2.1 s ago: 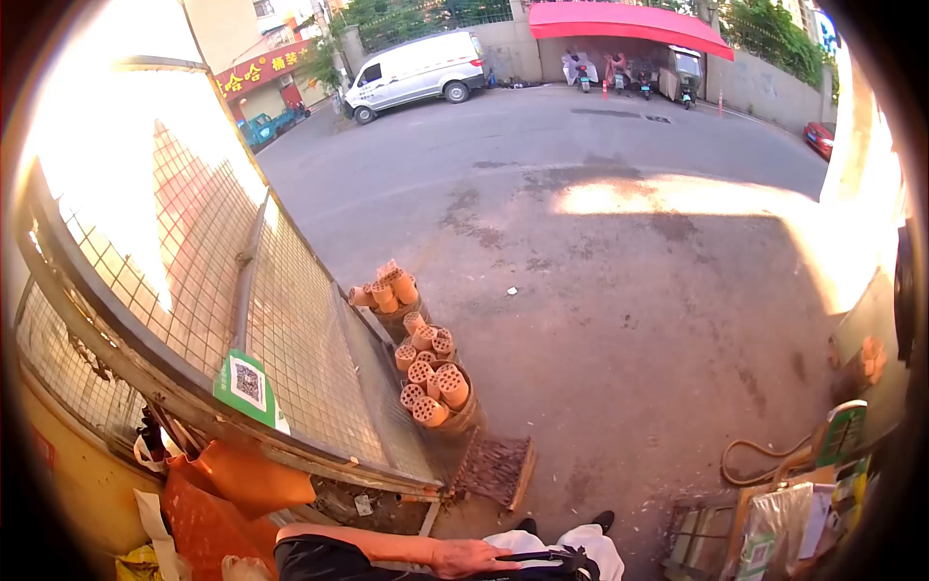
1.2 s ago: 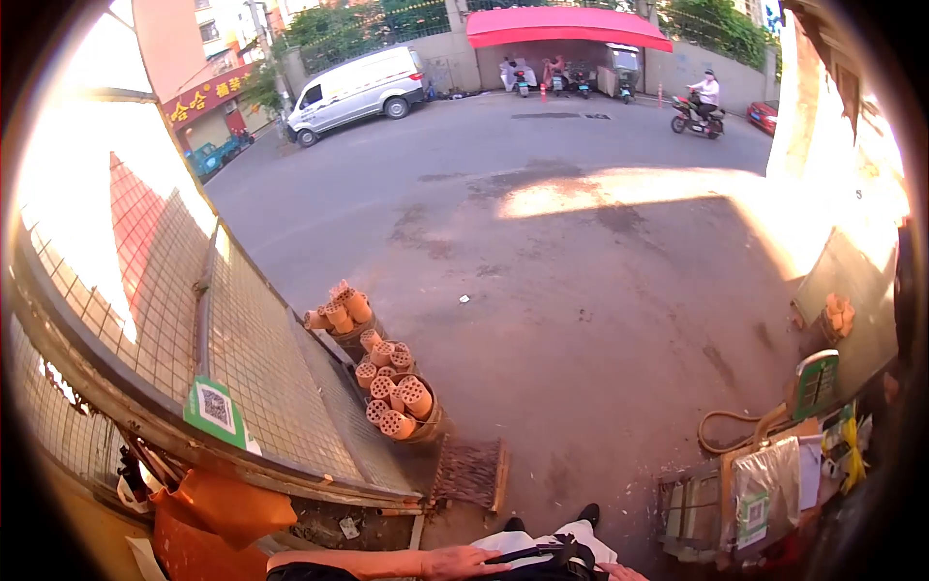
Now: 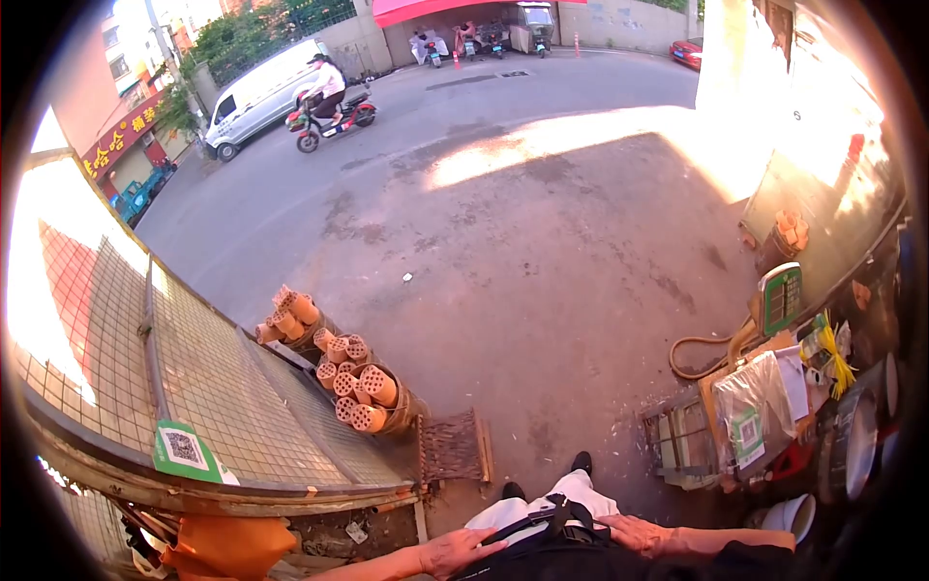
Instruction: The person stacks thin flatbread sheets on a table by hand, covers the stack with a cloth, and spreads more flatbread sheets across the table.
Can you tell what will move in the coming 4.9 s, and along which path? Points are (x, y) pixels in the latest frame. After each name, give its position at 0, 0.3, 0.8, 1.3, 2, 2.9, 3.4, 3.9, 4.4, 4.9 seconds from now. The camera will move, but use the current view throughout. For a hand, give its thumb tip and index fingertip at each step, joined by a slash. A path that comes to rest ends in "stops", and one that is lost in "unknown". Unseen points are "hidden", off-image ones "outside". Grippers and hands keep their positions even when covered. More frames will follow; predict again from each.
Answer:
right hand: (617, 545)/(608, 535) (618, 547)/(611, 537) (614, 540)/(597, 526) (615, 538)/(597, 524) (614, 539)/(597, 525) (613, 538)/(596, 523) (614, 539)/(596, 524) (610, 535)/(600, 519) stops

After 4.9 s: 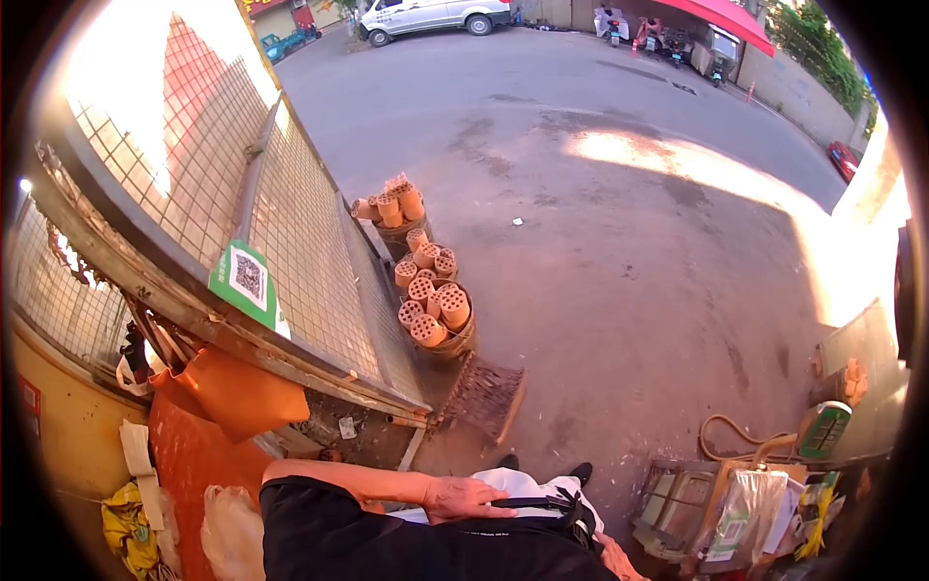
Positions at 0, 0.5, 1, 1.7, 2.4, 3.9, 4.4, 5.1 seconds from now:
left hand: (455, 529)/(514, 510) (454, 535)/(513, 513) (451, 537)/(512, 514) (450, 540)/(511, 514) (461, 530)/(512, 513) (495, 504)/(526, 500) (495, 504)/(527, 498) (486, 504)/(524, 497)
right hand: (599, 546)/(595, 530) (597, 544)/(594, 528) (597, 548)/(595, 531) (596, 549)/(596, 530) (589, 574)/(592, 555) (582, 579)/(600, 546) outside/(594, 549) outside/(590, 545)

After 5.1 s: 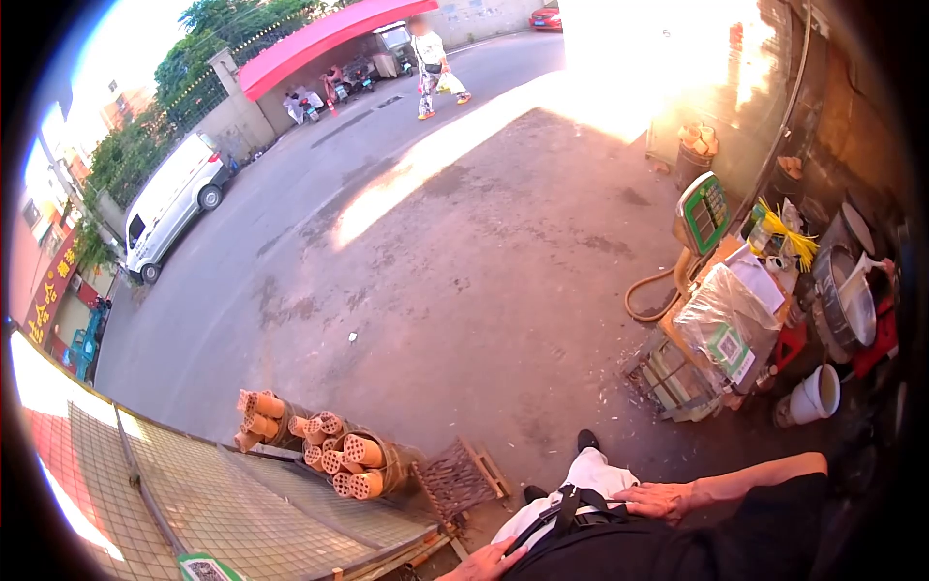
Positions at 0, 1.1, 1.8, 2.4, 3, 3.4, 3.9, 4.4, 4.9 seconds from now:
left hand: (506, 565)/(523, 537) (508, 579)/(525, 547) (511, 580)/(526, 547) outside/(527, 547) (514, 580)/(530, 549) (514, 579)/(530, 554) (510, 564)/(523, 550) (512, 556)/(511, 537) (505, 563)/(504, 546)
right hand: (656, 528)/(615, 509) (651, 528)/(614, 510) (653, 521)/(625, 511) (652, 524)/(625, 511) (654, 529)/(620, 513) (653, 536)/(624, 515) (654, 545)/(626, 517) (652, 547)/(625, 517) (645, 569)/(617, 536)

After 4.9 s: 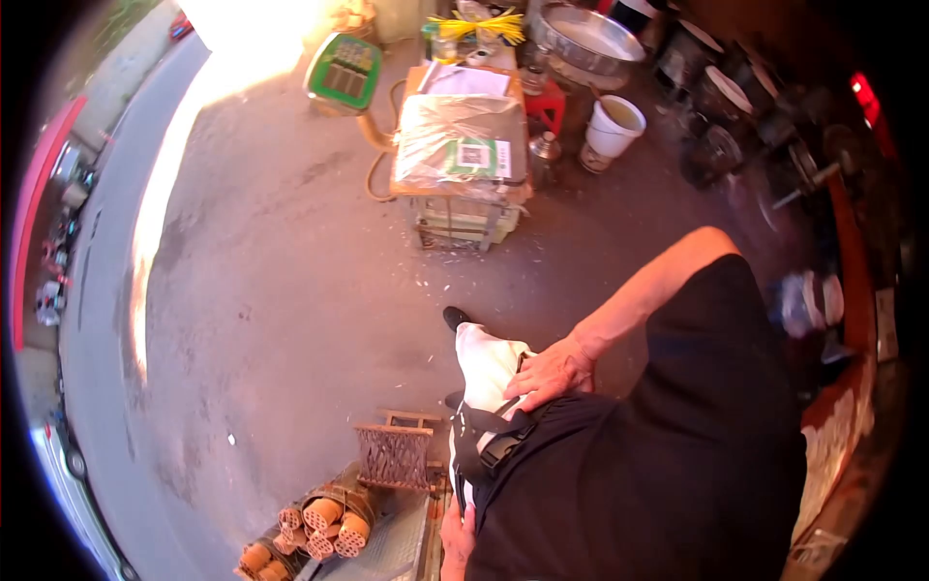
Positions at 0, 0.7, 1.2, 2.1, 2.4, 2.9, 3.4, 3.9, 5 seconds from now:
left hand: (469, 505)/(454, 491) (736, 282)/(663, 186) (763, 227)/(749, 201) (740, 259)/(735, 229) (779, 246)/(772, 217) (717, 244)/(716, 229) (773, 259)/(768, 243) (789, 309)/(781, 289) (723, 362)/(732, 343)
right hand: (580, 407)/(513, 415) (560, 366)/(503, 371) (579, 371)/(531, 367) (603, 343)/(569, 327) (607, 338)/(577, 320) (605, 341)/(579, 322) (584, 374)/(559, 358) (563, 384)/(541, 368) (578, 369)/(566, 353)

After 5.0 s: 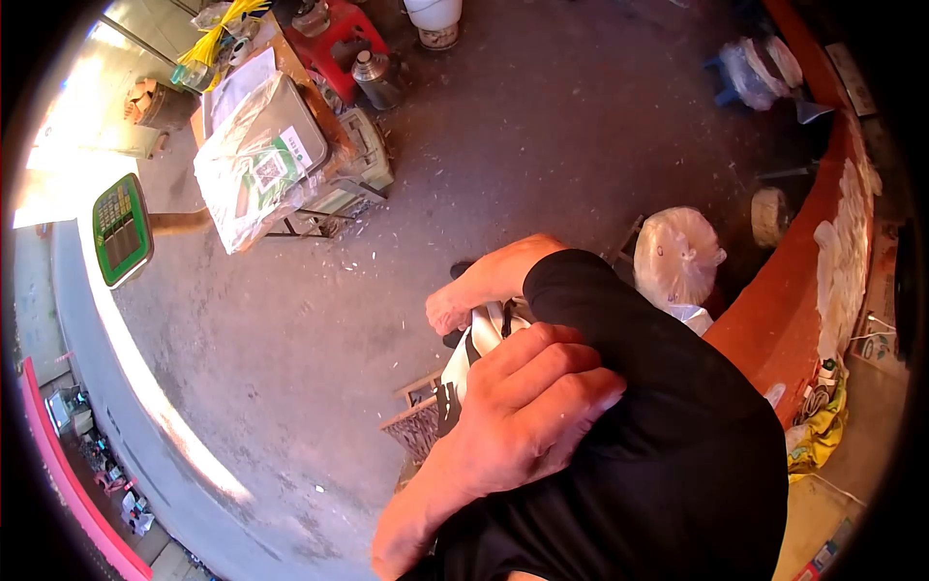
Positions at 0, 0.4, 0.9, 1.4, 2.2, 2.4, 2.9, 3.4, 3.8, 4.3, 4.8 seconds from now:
left hand: (606, 397)/(612, 374) (596, 424)/(600, 387) (744, 497)/(793, 352) (437, 415)/(416, 380) (503, 416)/(490, 369) (505, 423)/(494, 377) (500, 426)/(489, 380) (489, 455)/(476, 411) (493, 480)/(479, 429) (512, 491)/(482, 441) (511, 490)/(482, 441)
right hand: (492, 326)/(467, 319) (492, 324)/(471, 317) (511, 325)/(495, 319) (519, 291)/(503, 285) (604, 389)/(525, 399) (604, 403)/(528, 409) (609, 410)/(544, 397) (627, 376)/(563, 364) (610, 364)/(565, 366) (581, 344)/(556, 339) (586, 335)/(563, 338)

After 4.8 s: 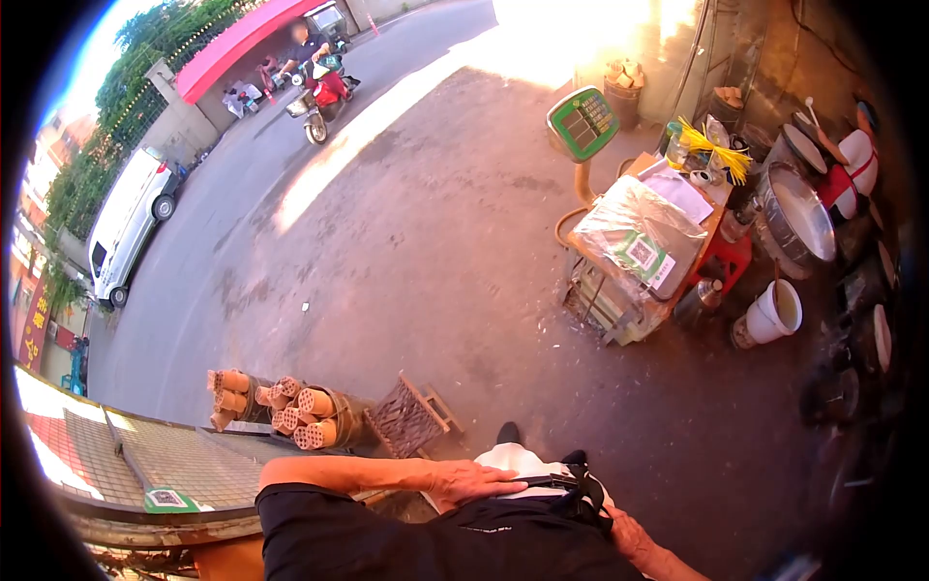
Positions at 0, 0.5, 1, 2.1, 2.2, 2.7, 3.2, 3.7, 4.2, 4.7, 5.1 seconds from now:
left hand: (464, 518)/(523, 483) (461, 521)/(522, 487) (451, 521)/(517, 486) (438, 521)/(500, 489) (440, 521)/(500, 489) (440, 526)/(498, 492) (441, 522)/(497, 491) (434, 498)/(509, 488) (516, 500)/(562, 497) (610, 527)/(641, 530) (677, 522)/(693, 534)
right hand: (606, 530)/(601, 516) (605, 534)/(599, 519) (592, 549)/(593, 519) (590, 531)/(586, 510) (590, 530)/(587, 508) (590, 529)/(588, 507) (585, 531)/(582, 509) (570, 561)/(570, 542) outside/(613, 566) outside outside/(653, 580)

